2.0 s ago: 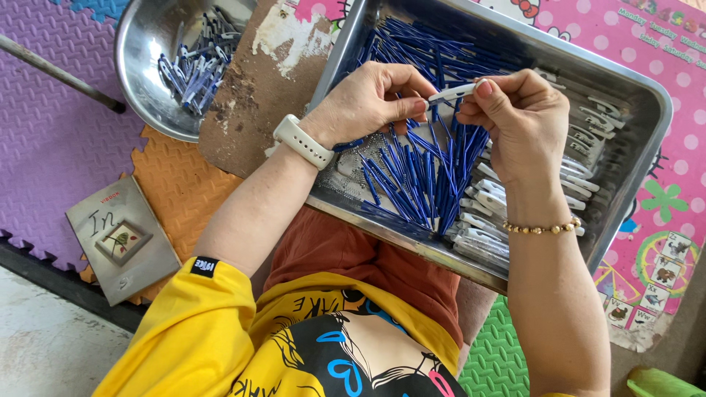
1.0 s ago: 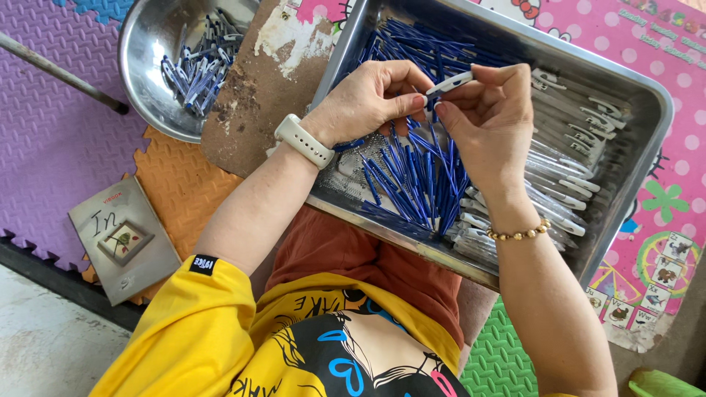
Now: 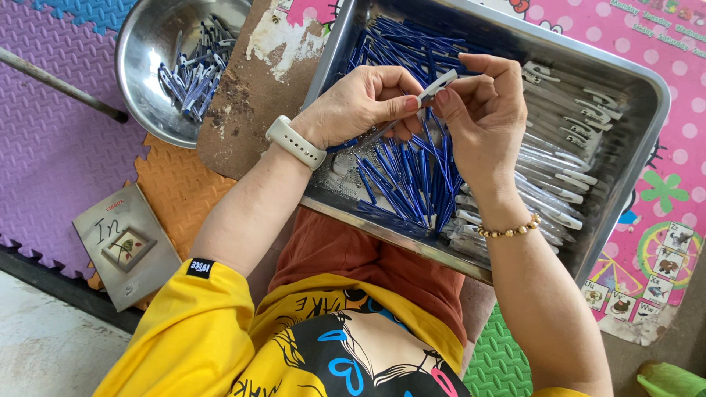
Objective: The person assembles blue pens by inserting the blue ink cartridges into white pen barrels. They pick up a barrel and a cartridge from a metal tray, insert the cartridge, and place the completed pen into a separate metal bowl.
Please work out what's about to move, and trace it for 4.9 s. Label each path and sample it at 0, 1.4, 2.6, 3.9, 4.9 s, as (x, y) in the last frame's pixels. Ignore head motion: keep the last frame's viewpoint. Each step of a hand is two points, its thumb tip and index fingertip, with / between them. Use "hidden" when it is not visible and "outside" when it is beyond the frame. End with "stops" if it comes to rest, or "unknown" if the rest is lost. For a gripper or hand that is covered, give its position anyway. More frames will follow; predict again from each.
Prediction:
white pen with blue cartridge: (421, 98) (423, 100) (422, 98) (424, 90) (413, 85)
left hand: (420, 104)/(424, 104) (426, 123)/(437, 103) (425, 109)/(435, 99) (424, 97)/(423, 41) (415, 88)/(419, 57)
right hand: (438, 89)/(464, 64) (438, 98)/(467, 56) (426, 112)/(461, 54) (414, 111)/(446, 46) (413, 114)/(411, 70)

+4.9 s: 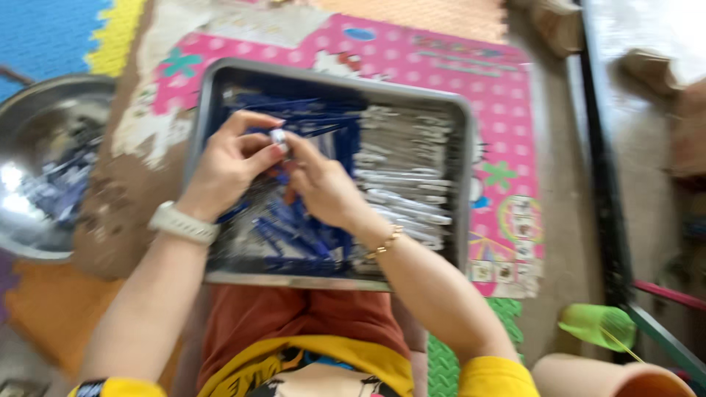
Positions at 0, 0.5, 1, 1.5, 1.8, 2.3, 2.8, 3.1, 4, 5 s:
white pen with blue cartridge: (282, 146) (287, 151) (292, 157) (293, 161) (293, 161) (292, 155) (292, 156) (293, 156) (293, 155) (296, 165)
left hand: (284, 148)/(280, 122) (280, 143)/(272, 112) (286, 156)/(278, 104) (285, 159)/(278, 101) (285, 159)/(279, 102) (279, 149)/(280, 124) (282, 146)/(280, 123) (284, 147)/(284, 138) (282, 147)/(283, 124) (281, 150)/(284, 137)
right hand: (291, 169)/(278, 134) (278, 174)/(282, 115) (285, 171)/(281, 115) (287, 173)/(278, 127) (285, 175)/(278, 128) (292, 173)/(290, 113) (285, 176)/(283, 113) (294, 177)/(282, 121) (293, 174)/(280, 121) (292, 184)/(281, 136)

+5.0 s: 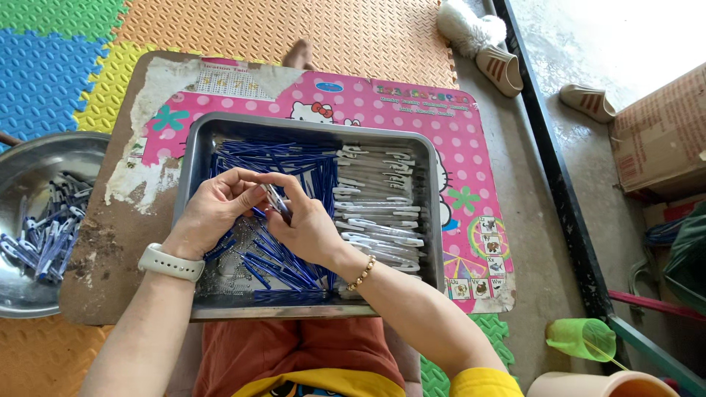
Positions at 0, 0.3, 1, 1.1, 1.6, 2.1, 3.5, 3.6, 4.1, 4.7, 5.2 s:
left hand: (264, 189)/(266, 178) (264, 189)/(268, 179) (270, 189)/(276, 182) (269, 189)/(275, 183) (271, 190)/(276, 184) (268, 190)/(270, 186) (255, 178)/(263, 192) (255, 180)/(263, 192) (255, 181)/(263, 193) (257, 183)/(265, 193) (260, 187)/(268, 192)
right hand: (274, 219)/(263, 176) (272, 217)/(262, 177) (271, 219)/(261, 178) (270, 218)/(262, 181) (274, 216)/(261, 170) (270, 214)/(258, 171) (264, 214)/(258, 170) stops

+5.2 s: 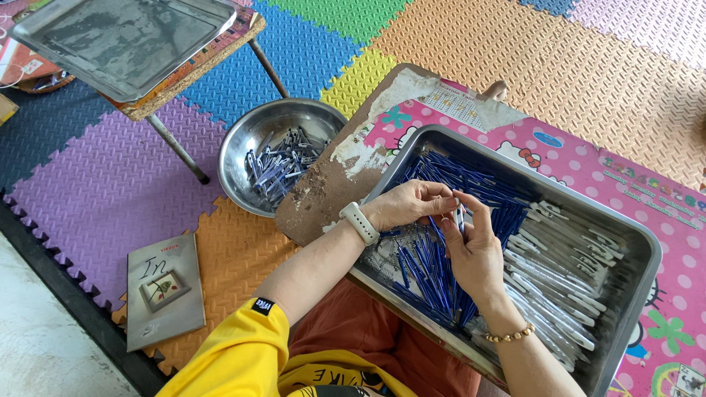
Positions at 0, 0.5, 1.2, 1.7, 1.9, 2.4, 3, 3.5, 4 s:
left hand: (456, 200)/(457, 208) (456, 200)/(458, 208) (457, 202)/(459, 208) (459, 208)/(461, 209) (460, 209)/(463, 210) (458, 209)/(462, 211) (457, 211)/(461, 211) stops

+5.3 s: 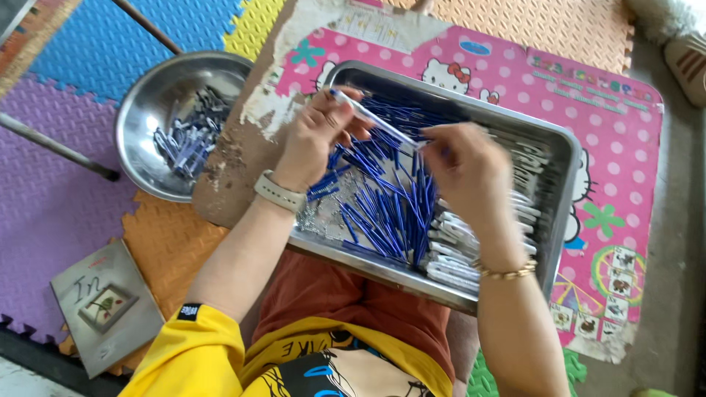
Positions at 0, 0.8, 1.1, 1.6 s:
white pen with blue cartridge: (375, 119) (157, 87) hidden hidden
empty white pen barrel: hidden (457, 141) (425, 134) (367, 107)
left hand: (349, 104)/(358, 98) (144, 91)/(131, 78) (277, 106)/(285, 94) (366, 123)/(378, 113)
right hand: (423, 150)/(423, 128) (455, 137)/(461, 138) (454, 115)/(471, 112) (402, 161)/(409, 155)

